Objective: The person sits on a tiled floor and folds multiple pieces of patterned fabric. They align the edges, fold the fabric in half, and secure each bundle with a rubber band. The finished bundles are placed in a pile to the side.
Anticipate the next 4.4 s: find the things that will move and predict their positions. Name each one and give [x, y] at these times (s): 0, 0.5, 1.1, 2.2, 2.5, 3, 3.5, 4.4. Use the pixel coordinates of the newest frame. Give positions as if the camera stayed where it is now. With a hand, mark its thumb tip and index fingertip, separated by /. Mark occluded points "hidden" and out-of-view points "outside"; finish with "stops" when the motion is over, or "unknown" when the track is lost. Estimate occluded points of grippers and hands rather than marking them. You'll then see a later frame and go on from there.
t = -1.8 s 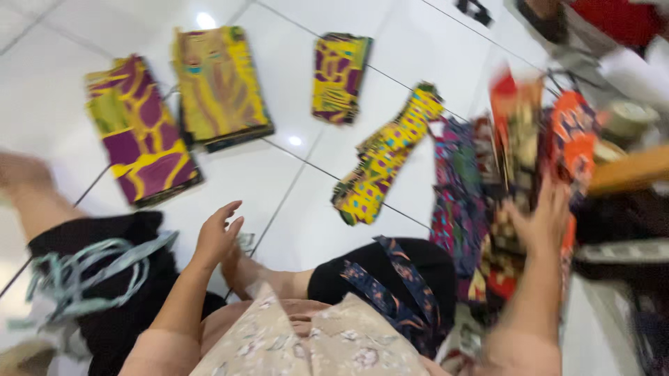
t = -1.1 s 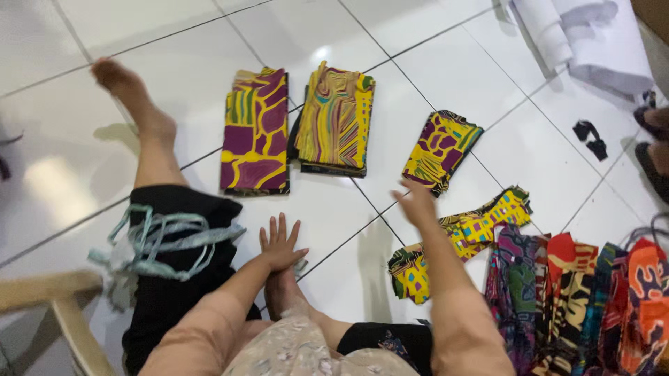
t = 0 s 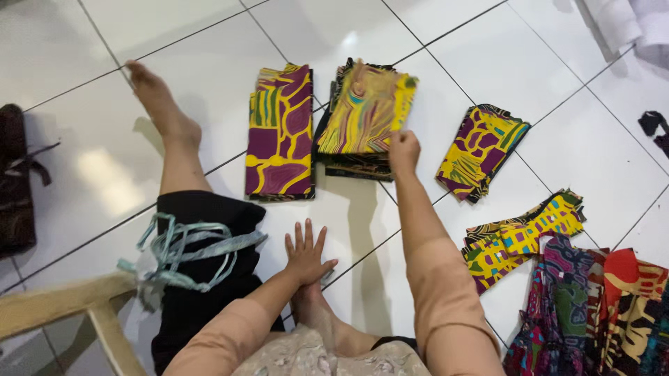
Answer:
yellow fabric with wavy stripes: [366, 111] [356, 239] [356, 245] [356, 245] hidden hidden hidden hidden
large yellow and purple fabric: [280, 132] [280, 132] [269, 127] [366, 254] [381, 257] [381, 250] stops
small yellow and purple fabric: [482, 151] [482, 151] [482, 151] [482, 151] [482, 151] [482, 151] [475, 160] [362, 262]
left hand: [336, 264]/[323, 228] [298, 202]/[293, 198] [290, 178]/[288, 175] [378, 342]/[389, 318] [385, 313]/[394, 274] [379, 319]/[387, 273] [376, 321]/[386, 274] [344, 278]/[337, 253]
right hand: [390, 133]/[395, 139] [380, 282]/[385, 288] [388, 273]/[400, 275] [380, 268]/[383, 244] [395, 277]/[403, 260] [427, 179]/[449, 164] [442, 174]/[447, 171] [474, 265]/[478, 262]

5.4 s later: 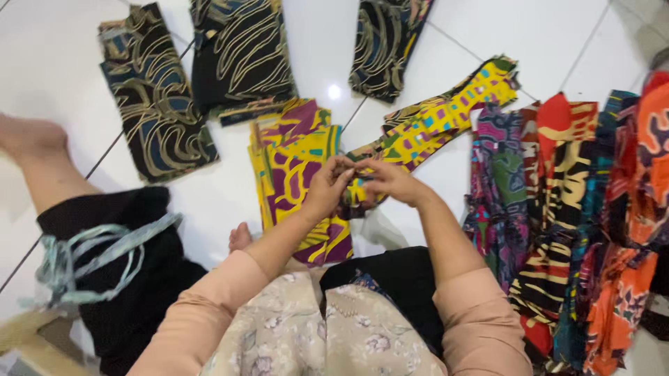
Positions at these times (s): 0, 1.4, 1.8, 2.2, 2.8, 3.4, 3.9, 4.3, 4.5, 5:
large yellow and purple fabric: [295, 172] [164, 168] [272, 175] stops
small yellow and purple fabric: [308, 193] [197, 208] [274, 192] stops
navy floral fabric strip: [353, 190] [337, 188] [337, 188] [330, 173] [212, 217] stops
left hand: [350, 175]/[349, 167] [130, 245]/[126, 178] [250, 194]/[228, 169] [319, 171]/[318, 163] [353, 209]/[358, 201] [356, 199]/[354, 197] [362, 196]/[357, 193] [350, 197]/[342, 184] [345, 190]/[341, 187] [359, 190]/[351, 179]
right hand: [370, 184]/[360, 171] [259, 185]/[240, 176] [377, 176]/[379, 172] [378, 175]/[382, 155] [379, 176]/[380, 161] [385, 181]/[381, 164] [376, 196]/[372, 187] [374, 182]/[375, 177] [371, 186]/[370, 173] [402, 159]/[400, 142]

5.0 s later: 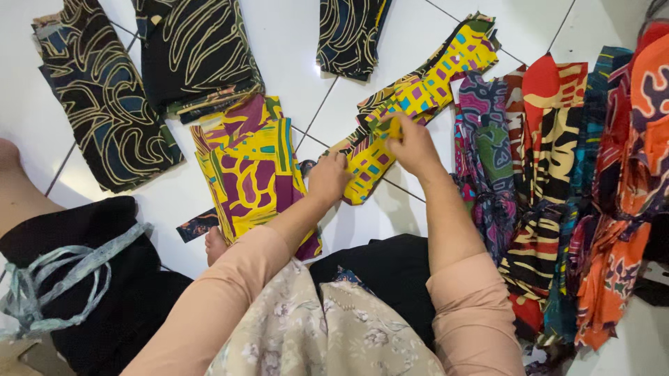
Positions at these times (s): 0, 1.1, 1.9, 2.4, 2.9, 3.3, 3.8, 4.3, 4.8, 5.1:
small yellow and purple fabric: [256, 186] [256, 186] [256, 186] [256, 186] [256, 186] [256, 186] [256, 186] [262, 206] hidden hidden
long yellow fabric with colored squares: [416, 108] [415, 113] [412, 139] [251, 240] [178, 283] [177, 246] [236, 202] [239, 200] [232, 209] [224, 220]
navy floral fabric strip: [197, 226] [197, 226] [197, 226] [197, 226] [197, 226] [197, 226] [197, 226] [197, 226] [197, 226] [256, 196]
left hand: [351, 176]/[341, 165] [362, 159]/[364, 160] [379, 197]/[386, 177] [271, 204]/[282, 171] [181, 206]/[214, 192] [195, 174]/[186, 154] [238, 173]/[198, 146] [285, 214]/[273, 182] [252, 196]/[235, 176] [241, 210]/[203, 181]
right hand: [391, 139]/[387, 120] [403, 133]/[403, 121] [418, 114]/[413, 112] [284, 211]/[282, 196] [226, 263]/[222, 241] [237, 267]/[232, 236] [288, 234]/[290, 220] [296, 215]/[307, 191] [288, 197]/[293, 179] [279, 186]/[268, 172]

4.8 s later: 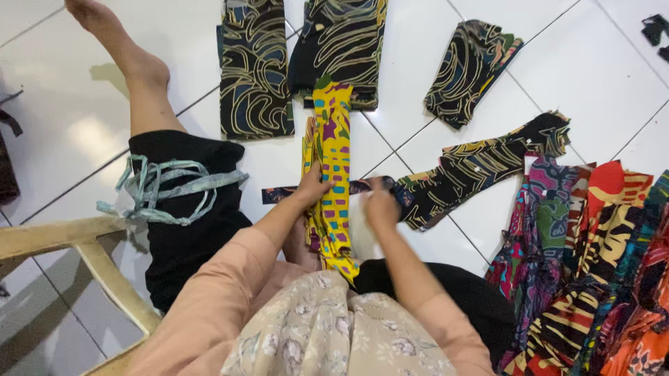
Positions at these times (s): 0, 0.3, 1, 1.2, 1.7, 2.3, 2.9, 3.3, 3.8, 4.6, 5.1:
long yellow fabric with colored squares: [333, 180] [337, 183] [338, 179] [336, 178] [346, 179] [352, 176] [355, 174] [358, 176] [357, 178] [350, 184] [348, 180]
navy floral fabric strip: [358, 187] [360, 178] [343, 171] [350, 169] [328, 192] [341, 177] [352, 162] [354, 171] [352, 178] [355, 187] [359, 180]
left hand: [336, 181]/[328, 161] [329, 187]/[314, 151] [312, 171]/[314, 176] [297, 150]/[304, 151] [340, 190]/[339, 175] [347, 178]/[352, 174] [348, 163]/[349, 159] [355, 192]/[353, 179] [347, 199]/[348, 181] [350, 182]/[354, 182] [355, 185]/[360, 176]
right hand: [364, 195]/[373, 183] [367, 182]/[364, 167] [337, 194]/[334, 172] [344, 189]/[343, 167] [341, 197]/[336, 189] [353, 186]/[359, 162] [357, 181]/[354, 170] [360, 180]/[359, 175] [362, 183]/[359, 172] [362, 190]/[364, 186] [368, 186]/[373, 186]

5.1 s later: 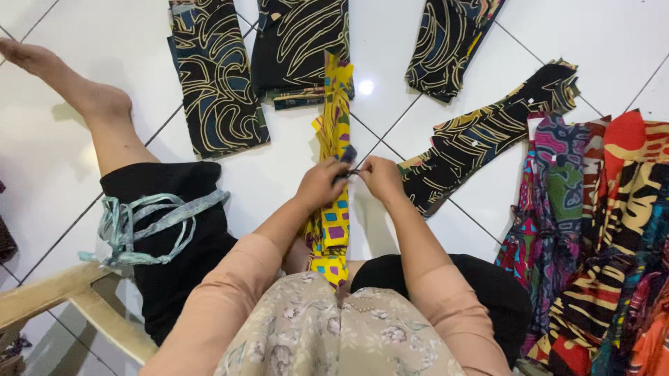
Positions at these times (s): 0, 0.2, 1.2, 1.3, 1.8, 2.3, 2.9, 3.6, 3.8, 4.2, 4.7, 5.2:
long yellow fabric with colored squares: [333, 169] [334, 170] [344, 168] [345, 168] [343, 170] [343, 168] [349, 158] [347, 157] [349, 143] [384, 139] [422, 163] [624, 269]
navy floral fabric strip: [346, 167] [341, 166] [337, 178] [339, 177] [339, 177] [339, 170] [361, 167] [359, 172] [368, 160] [411, 169] [476, 231] outside
left hand: [341, 175]/[345, 164] [342, 178]/[347, 170] [341, 174]/[339, 158] [340, 176]/[340, 157] [339, 167]/[341, 166] [333, 162]/[331, 153] [345, 174]/[330, 153] [343, 173]/[336, 162] [345, 165]/[341, 154] [377, 171]/[375, 157] [421, 220]/[423, 193] outside/[600, 299]
right hand: [358, 171]/[363, 170] [352, 161]/[350, 155] [346, 173]/[346, 161] [349, 171]/[349, 161] [348, 170]/[347, 161] [340, 179]/[339, 171] outside outside outside outside [492, 324]/[549, 276] [616, 343]/outside

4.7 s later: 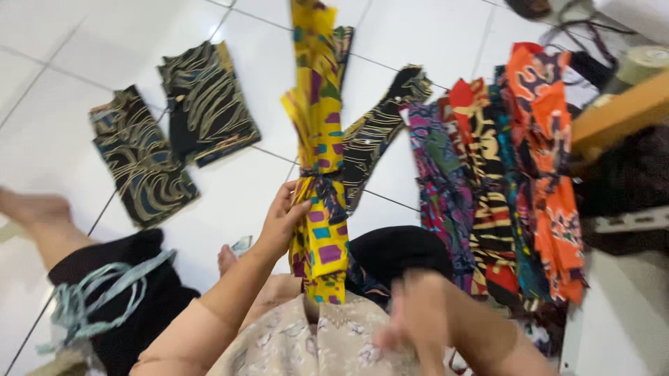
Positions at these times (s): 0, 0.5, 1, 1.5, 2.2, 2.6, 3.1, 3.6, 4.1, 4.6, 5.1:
long yellow fabric with colored squares: [319, 172] [457, 187] [494, 158] [448, 147] stops
navy floral fabric strip: [324, 186] [453, 209] [493, 176] hidden hidden hidden hidden hidden [468, 189] stops
wide black fabric with gold lines: [207, 99] [207, 99] [207, 99] [207, 99] [191, 91] [212, 135] [232, 189] [239, 187] [239, 187] [240, 215] [228, 208]
narrow black fabric with gold and blue swirls: [142, 159] [142, 159] [142, 159] [142, 159] [142, 159] [142, 159] [142, 159] [116, 151] [244, 199] [247, 186] [253, 189]
left hand: [311, 205]/[308, 186] [400, 253]/[395, 192] [340, 293]/[363, 266] [288, 238]/[291, 227] [254, 225]/[236, 200] [255, 228]/[236, 202] [175, 197]/[159, 195] [155, 182]/[152, 181] [282, 275]/[283, 267] [240, 206]/[215, 189] [272, 213]/[257, 188]
right hand: [347, 240]/[376, 196] [446, 228]/[491, 181] [509, 208]/[531, 179] [437, 157]/[453, 137] [246, 114]/[252, 112] [271, 140]/[273, 140] [272, 219]/[261, 196] [273, 234]/[264, 209] [260, 218]/[256, 212] [262, 188]/[265, 167] [285, 167]/[289, 156]

